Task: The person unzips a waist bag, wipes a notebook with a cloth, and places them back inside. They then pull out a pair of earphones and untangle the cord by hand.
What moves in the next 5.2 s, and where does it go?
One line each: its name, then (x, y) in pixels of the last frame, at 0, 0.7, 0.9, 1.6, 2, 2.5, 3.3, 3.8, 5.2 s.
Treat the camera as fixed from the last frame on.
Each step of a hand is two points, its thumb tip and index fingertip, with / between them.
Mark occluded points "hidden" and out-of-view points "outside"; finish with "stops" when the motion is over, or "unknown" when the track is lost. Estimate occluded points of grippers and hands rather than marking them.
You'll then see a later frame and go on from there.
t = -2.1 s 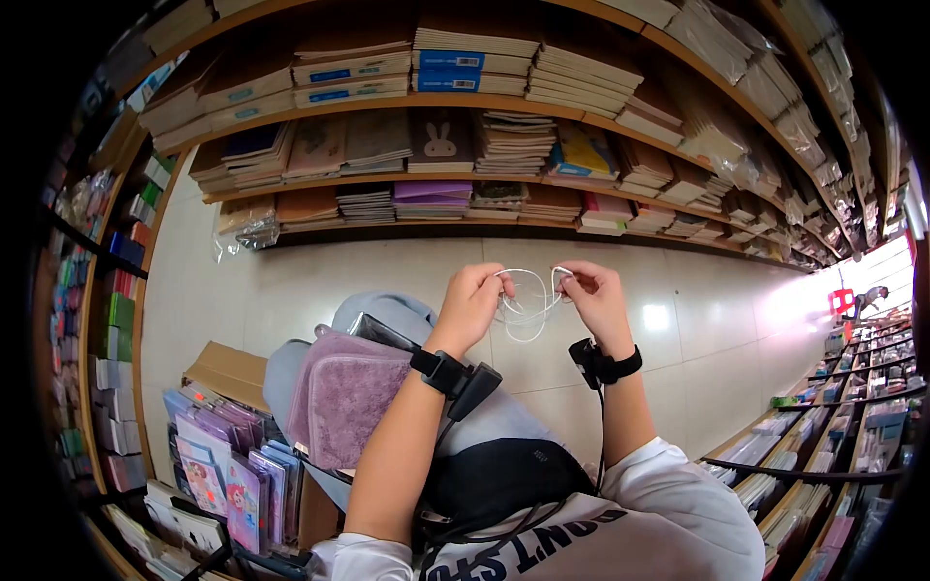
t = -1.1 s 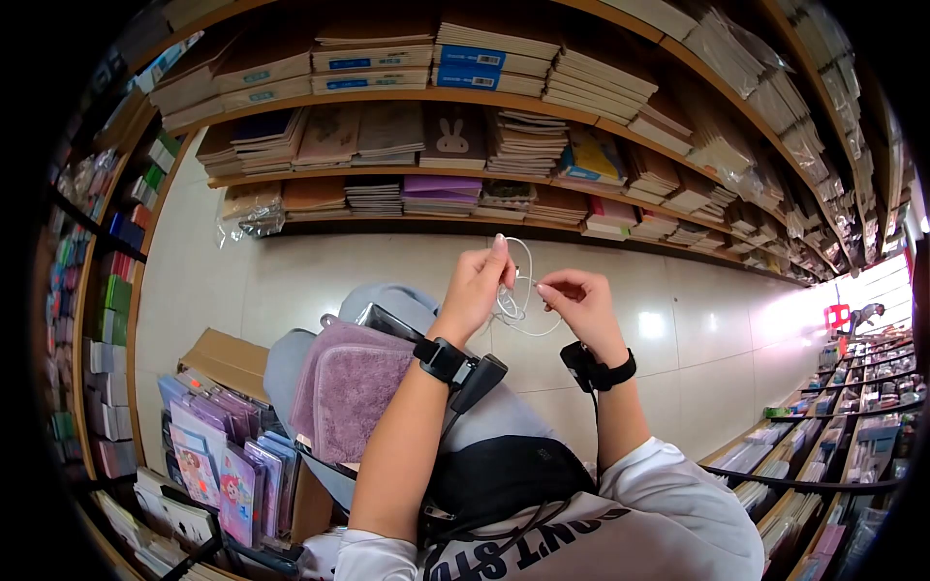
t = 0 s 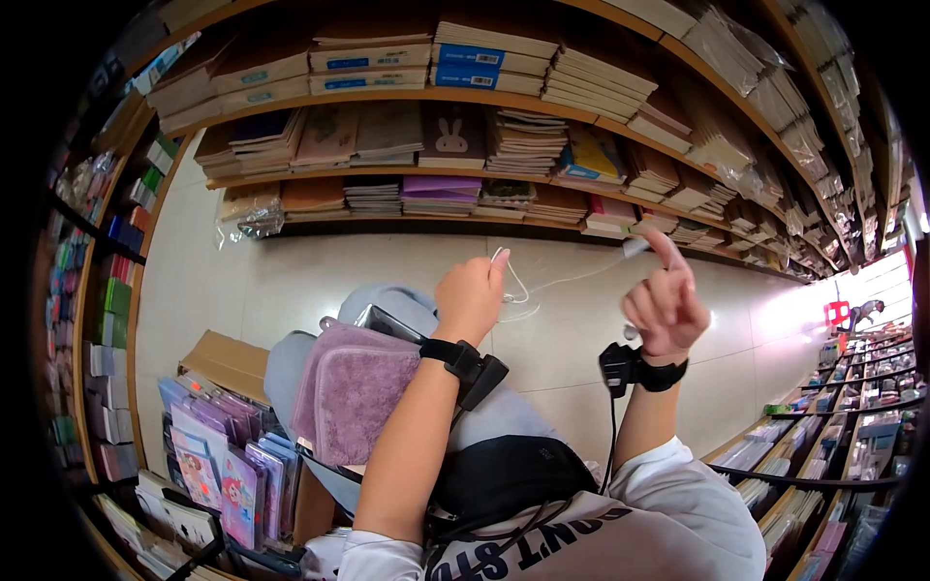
white wired earphones: (532, 286) (536, 279) (533, 282) (532, 279) (538, 271) (538, 261) (546, 292) (537, 298) (520, 275)
left hand: (505, 252)/(491, 286) (494, 241)/(502, 268) (514, 252)/(514, 272) (512, 250)/(525, 264) (521, 263)/(526, 248) (512, 253)/(518, 253) (530, 281)/(514, 296) (554, 309)/(544, 296) (499, 246)/(506, 246)
right hand: (688, 280)/(647, 257) (657, 254)/(641, 222) (663, 251)/(653, 216) (555, 298)/(554, 282) (580, 265)/(579, 266) (589, 256)/(582, 265) (599, 265)/(603, 254) (569, 279)/(564, 258) (533, 289)/(532, 280)

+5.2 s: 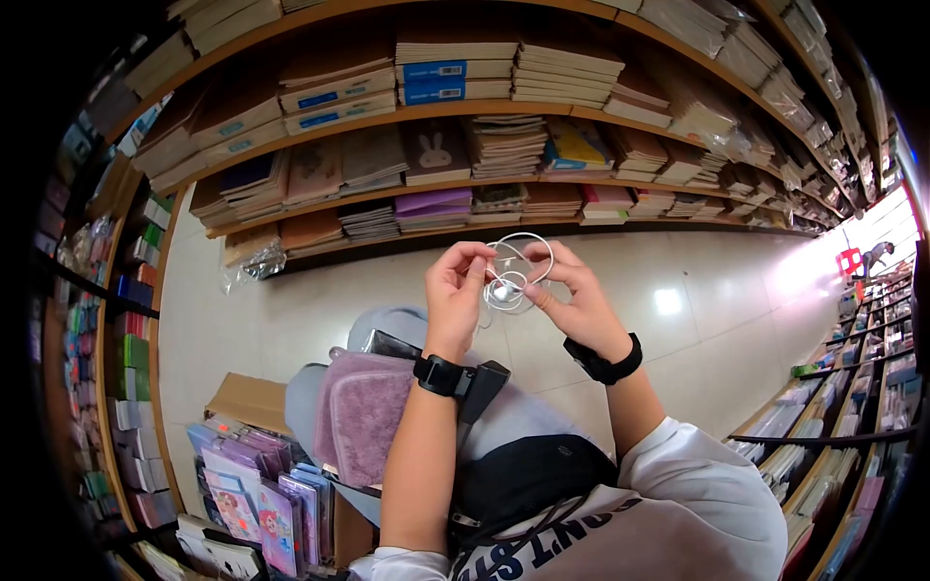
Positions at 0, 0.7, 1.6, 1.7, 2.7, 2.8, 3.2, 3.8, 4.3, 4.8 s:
white wired earphones: (510, 279) (516, 286) (506, 286) (506, 279) (512, 262) (510, 262) (514, 269) (515, 265) (495, 266) (503, 279)
left hand: (486, 253)/(492, 253) (497, 257)/(506, 257) (491, 262)/(485, 245) (481, 257)/(480, 247) (494, 274)/(482, 284) (494, 272)/(483, 276) (508, 275)/(487, 260) (502, 270)/(499, 249) (473, 255)/(470, 242) (496, 264)/(495, 238)
right hand: (525, 291)/(523, 282) (573, 274)/(564, 288) (520, 283)/(509, 267) (527, 277)/(521, 266) (537, 274)/(544, 246) (536, 274)/(545, 248) (529, 275)/(531, 257) (522, 287)/(535, 274) (535, 285)/(536, 273) (520, 257)/(515, 249)

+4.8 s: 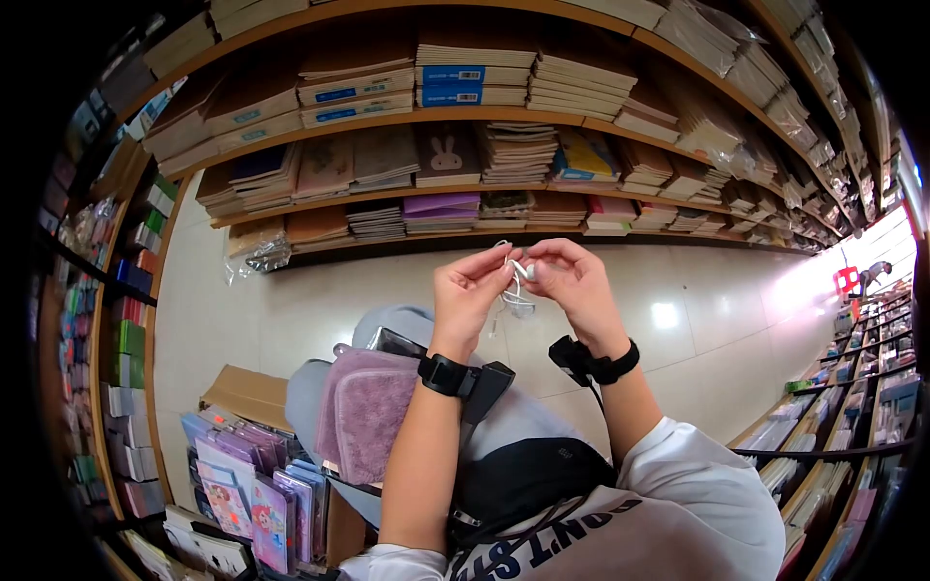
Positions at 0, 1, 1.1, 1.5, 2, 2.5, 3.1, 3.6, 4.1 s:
white wired earphones: (517, 282) (531, 287) (529, 288) (521, 287) (541, 268) (557, 261) (531, 256) (535, 273) (542, 235)
left hand: (510, 267)/(510, 242) (521, 270)/(515, 248) (521, 270)/(515, 245) (510, 270)/(507, 256) (474, 255)/(457, 224) (541, 278)/(531, 258) (502, 257)/(506, 244) (526, 278)/(527, 268) (475, 249)/(484, 259)
right hand: (536, 261)/(530, 253) (534, 264)/(526, 261) (534, 266)/(527, 266) (522, 285)/(516, 290) (592, 240)/(578, 246) (581, 245)/(561, 221) (585, 249)/(580, 237) (555, 258)/(555, 261) (648, 238)/(615, 242)

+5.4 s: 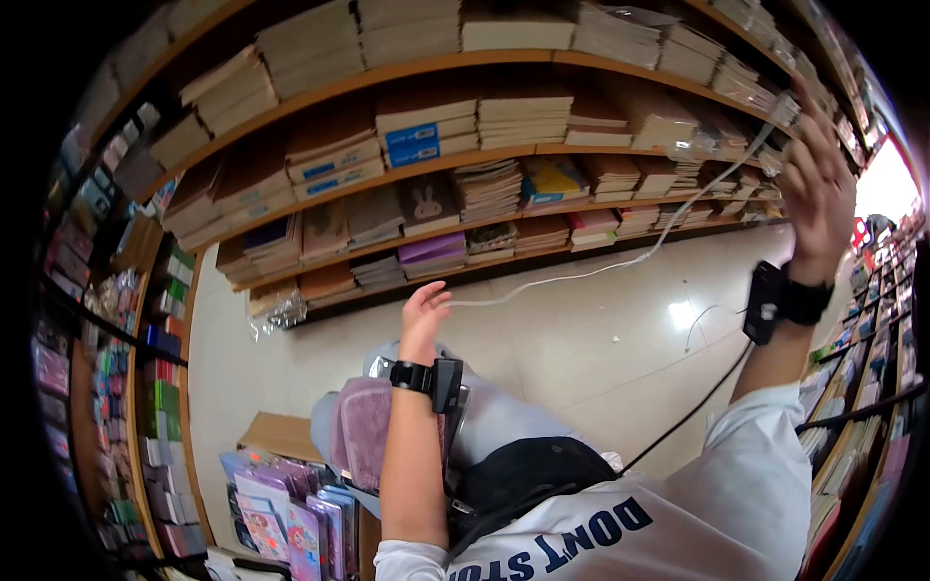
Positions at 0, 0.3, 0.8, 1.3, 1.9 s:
white wired earphones: (639, 259) (683, 95) (380, 59) hidden hidden
left hand: (443, 307)/(442, 281) (507, 274)/(476, 197) (429, 118)/(457, 98) unknown

